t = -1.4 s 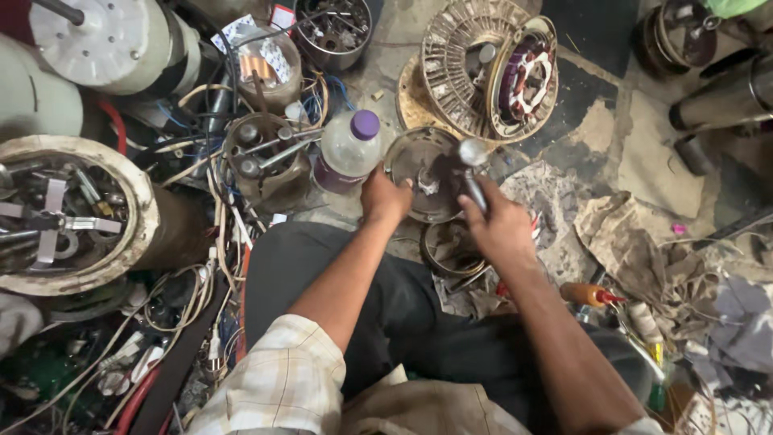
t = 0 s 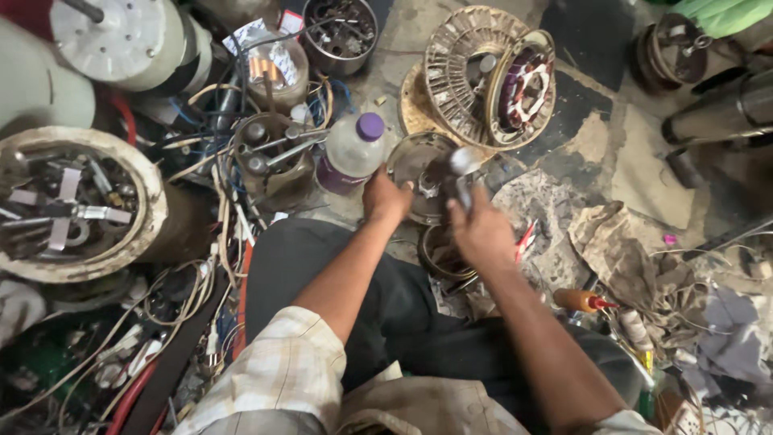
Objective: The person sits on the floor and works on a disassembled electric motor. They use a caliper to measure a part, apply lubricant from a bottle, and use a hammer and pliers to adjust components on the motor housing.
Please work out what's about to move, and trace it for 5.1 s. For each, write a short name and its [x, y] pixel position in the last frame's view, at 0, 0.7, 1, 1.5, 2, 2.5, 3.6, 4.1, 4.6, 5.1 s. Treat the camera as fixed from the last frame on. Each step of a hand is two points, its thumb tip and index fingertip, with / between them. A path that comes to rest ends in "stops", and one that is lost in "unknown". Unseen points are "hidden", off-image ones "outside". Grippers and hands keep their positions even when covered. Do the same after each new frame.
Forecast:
round motor cover with orange rim: [425, 175] [465, 239] [495, 261] [503, 263] [502, 251] [495, 259] [478, 264] [472, 283] [358, 225] [494, 297]
hammer with metal handle: [460, 184] [574, 283] [563, 277] [561, 286] [569, 285] stops
left hand: [410, 185]/[384, 165] [429, 245]/[416, 237] [446, 271]/[433, 264] [454, 276]/[433, 266] [452, 268]/[431, 243] [444, 274]/[426, 264] [429, 283]/[403, 264] [428, 289]/[410, 278] [346, 255]/[326, 222] [435, 330]/[468, 299]
right hand: [453, 203]/[470, 191] [539, 260]/[547, 244] [529, 259]/[535, 241] [526, 254]/[535, 235] [506, 271]/[535, 251] [509, 265]/[522, 265] [472, 293]/[479, 276] [459, 294]/[454, 285] [491, 301]/[470, 281] [547, 300]/[502, 267]

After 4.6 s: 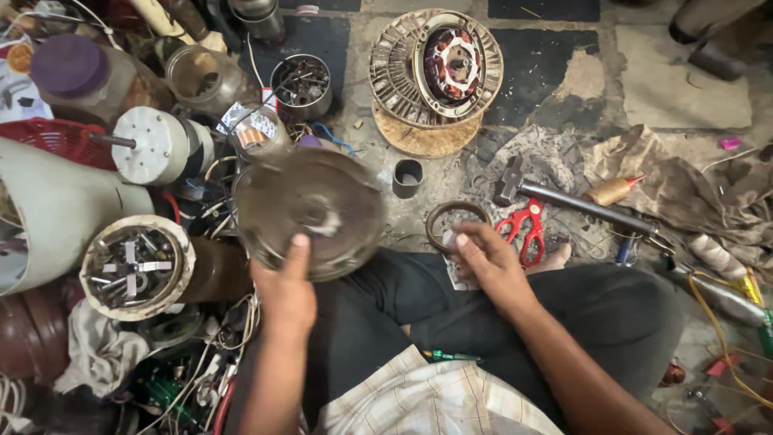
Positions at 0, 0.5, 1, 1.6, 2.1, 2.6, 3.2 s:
round motor cover with orange rim: [309, 214] [453, 233] [514, 236] [657, 201] [567, 197] [475, 224] [444, 213]
short metal pipe sleeve: [407, 178] [407, 178] [407, 178] [421, 171] [397, 144] [410, 151] [410, 151]
left hand: [306, 238]/[285, 219] [405, 276]/[414, 239] [501, 325]/[509, 290] [425, 191]/[418, 149] [415, 167]/[400, 131] [445, 226]/[449, 227] [418, 218]/[421, 209]
right hand: [465, 240]/[449, 231] [508, 219]/[468, 208] [554, 234]/[532, 214] [682, 218]/[690, 195] [569, 225]/[578, 208] [505, 270]/[490, 229] [619, 188]/[632, 200]

